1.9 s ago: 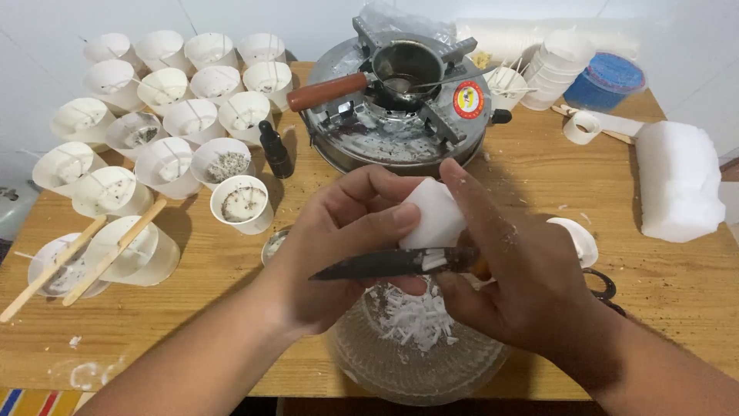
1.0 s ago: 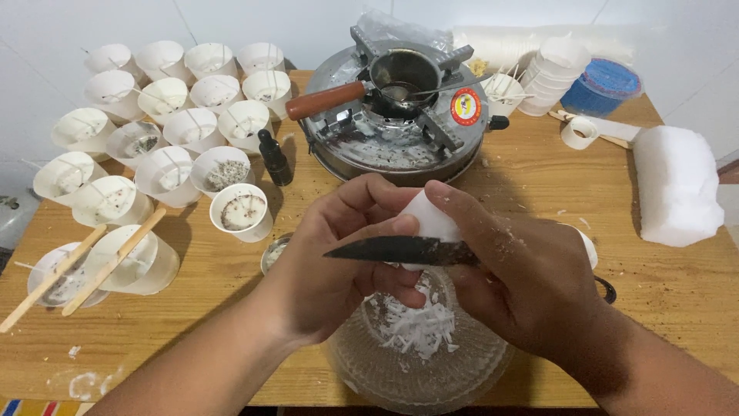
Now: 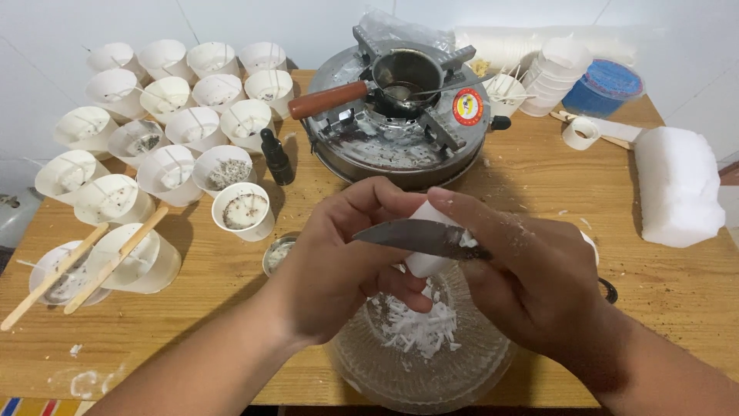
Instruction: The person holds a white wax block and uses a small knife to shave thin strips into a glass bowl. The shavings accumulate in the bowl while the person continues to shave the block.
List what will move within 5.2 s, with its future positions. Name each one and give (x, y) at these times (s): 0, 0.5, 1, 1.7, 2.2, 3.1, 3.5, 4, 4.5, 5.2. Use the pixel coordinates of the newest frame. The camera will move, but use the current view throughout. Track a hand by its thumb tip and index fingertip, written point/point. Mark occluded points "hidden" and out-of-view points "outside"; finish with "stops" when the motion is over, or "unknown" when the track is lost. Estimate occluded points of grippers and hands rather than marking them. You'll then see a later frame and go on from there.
small knife: (433, 238) (433, 242) (413, 262) (410, 272) (428, 246) (426, 247) (407, 278) (417, 260) (420, 266) (421, 257)
left hand: (423, 242)/(420, 219) (425, 247)/(421, 221) (418, 228)/(420, 218) (417, 230)/(421, 218) (426, 251)/(422, 222) (423, 262)/(418, 224) (418, 232)/(423, 224) (423, 232)/(423, 227) stops
right hand: (477, 252)/(443, 200) (473, 250)/(444, 197) (452, 270)/(445, 193) (444, 279)/(447, 194) (468, 256)/(444, 200) (465, 256)/(443, 204) (444, 283)/(442, 196) (461, 262)/(444, 203) stops

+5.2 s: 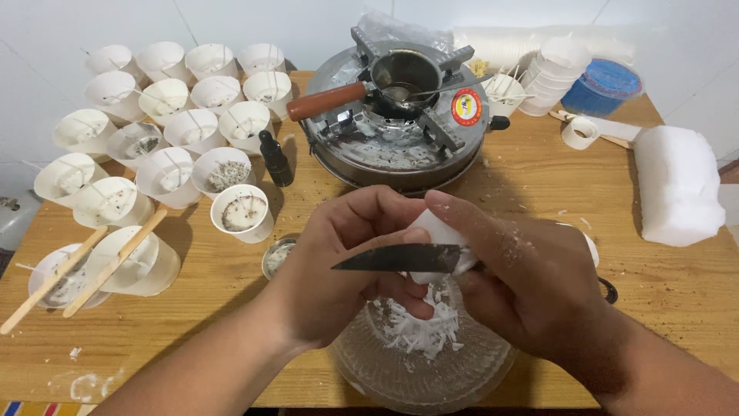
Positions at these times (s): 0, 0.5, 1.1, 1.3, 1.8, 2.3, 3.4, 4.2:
small white wax block: (436, 240) (439, 236) (441, 236) (440, 237) (440, 238) (441, 239) (436, 244) (367, 164)
small knife: (420, 258) (406, 280) (420, 268) (404, 285) (428, 264) (413, 271) (436, 254) (419, 300)
left hand: (424, 234)/(424, 233) (420, 234)/(429, 224) (423, 236)/(431, 226) (422, 239)/(432, 227) (425, 236)/(433, 229) (423, 236)/(431, 226) (426, 292)/(431, 234) (362, 176)/(345, 142)
right hand: (461, 265)/(441, 203) (453, 285)/(441, 195) (463, 273)/(444, 198) (459, 288)/(443, 194) (470, 269)/(443, 200) (456, 273)/(441, 199) (473, 259)/(445, 205) (459, 281)/(426, 223)

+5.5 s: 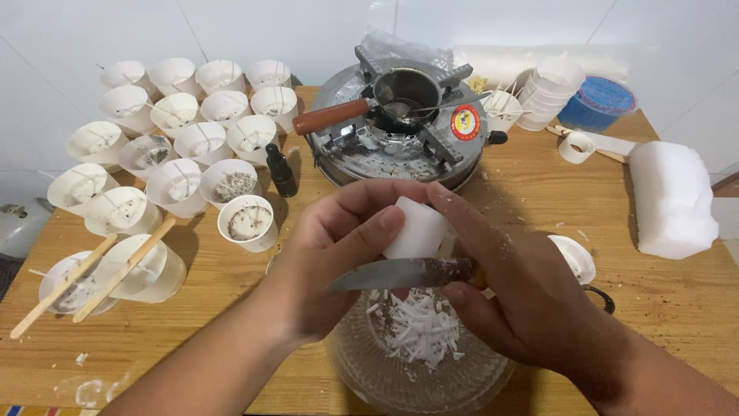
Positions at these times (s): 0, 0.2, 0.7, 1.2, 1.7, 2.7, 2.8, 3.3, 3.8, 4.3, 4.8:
small white wax block: (416, 230) (422, 232) (422, 239) (426, 238) (422, 250) (427, 245) (425, 246) (426, 244) (427, 247) stops
small knife: (416, 273) (419, 269) (412, 280) (422, 271) (425, 252) (412, 282) (407, 290) (404, 283) (407, 290) stops
left hand: (397, 216)/(425, 197) (401, 222)/(427, 204) (403, 222)/(427, 202) (406, 226)/(429, 209) (414, 228)/(438, 214) (412, 228)/(440, 213) (407, 228)/(431, 208) (409, 228)/(438, 209) (415, 229)/(443, 214) stops
right hand: (451, 284)/(444, 194) (450, 282)/(431, 199) (441, 292)/(427, 198) (462, 279)/(425, 203) (465, 270)/(437, 213) (451, 291)/(434, 214) (442, 297)/(429, 212) (444, 294)/(434, 214) (442, 301)/(433, 217) (440, 302)/(433, 219) (445, 299)/(432, 218)

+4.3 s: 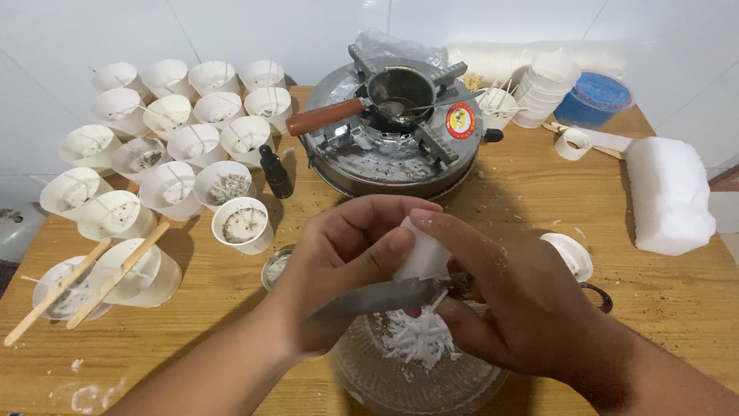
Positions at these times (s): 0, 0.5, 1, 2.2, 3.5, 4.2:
small white wax block: (423, 251) (425, 251) (430, 256) (423, 253) (430, 275) (426, 257)
small knife: (403, 294) (406, 292) (410, 280) (399, 299) (427, 272) (418, 276)
left hand: (409, 234)/(435, 216) (409, 234)/(439, 218) (413, 242)/(443, 226) (406, 234)/(435, 216) (433, 267)/(455, 239) (412, 241)/(439, 223)
right hand: (435, 303)/(427, 220) (441, 300)/(426, 219) (453, 287)/(434, 230) (438, 303)/(427, 218) (475, 277)/(445, 237) (452, 282)/(437, 228)

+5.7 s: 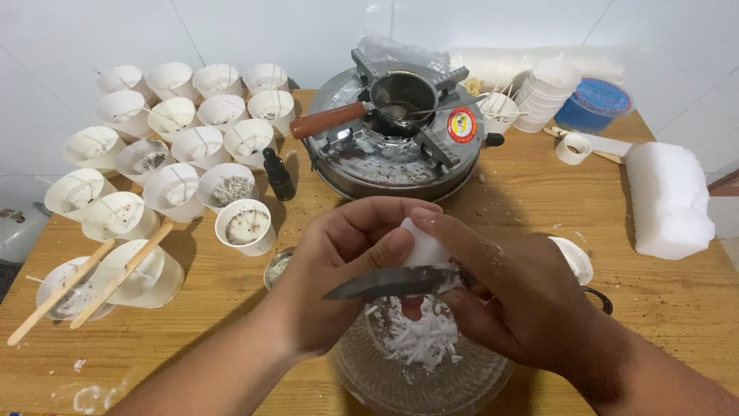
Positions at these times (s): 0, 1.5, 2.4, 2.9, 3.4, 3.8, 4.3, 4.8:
small white wax block: (425, 250) (423, 253) (428, 255) (425, 261) (390, 209) (339, 184) (351, 198) (373, 207)
small knife: (412, 281) (404, 297) (414, 285) (418, 270) (420, 292) (413, 303) (419, 298) (427, 298)
left hand: (409, 234)/(435, 217) (409, 237)/(435, 216) (412, 242)/(438, 226) (416, 239)/(439, 229) (376, 211)/(377, 186) (355, 201)/(314, 140) (381, 227)/(337, 155) (401, 240)/(380, 182)
right hand: (445, 290)/(426, 216) (439, 306)/(427, 211) (443, 284)/(425, 215) (455, 278)/(430, 218) (447, 307)/(454, 204) (429, 307)/(414, 243) (422, 291)/(418, 234) (449, 306)/(442, 213)

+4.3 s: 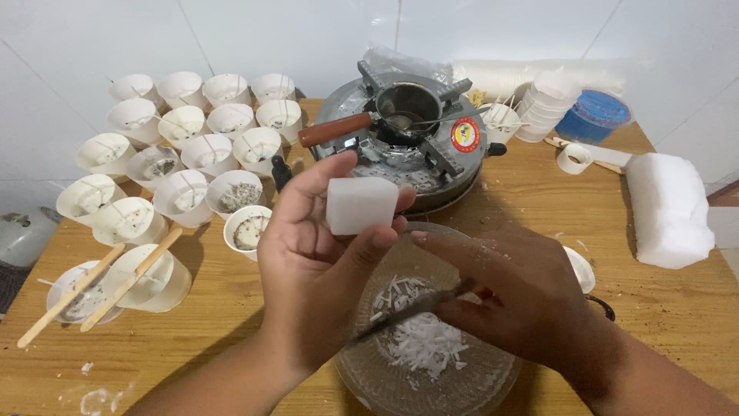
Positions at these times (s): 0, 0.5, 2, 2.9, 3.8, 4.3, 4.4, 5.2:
small white wax block: (361, 205) (382, 214) (439, 239) (441, 248) (438, 255) stops
small knife: (425, 303) (433, 303) (421, 283) (428, 282) (413, 295) (435, 281) (420, 300) (422, 291)
left hand: (390, 233)/(347, 163) (409, 246)/(388, 189) (416, 247)/(441, 208) (421, 253)/(447, 223) (418, 255)/(446, 232) (424, 256)/(442, 242) (421, 255)/(446, 238) (421, 256)/(448, 238)
right hand: (427, 296)/(424, 240) (454, 311)/(448, 220) (450, 291)/(456, 201) (465, 289)/(460, 218) (451, 302)/(455, 219) (481, 285)/(450, 226) (466, 300)/(452, 219) (466, 290)/(452, 226)

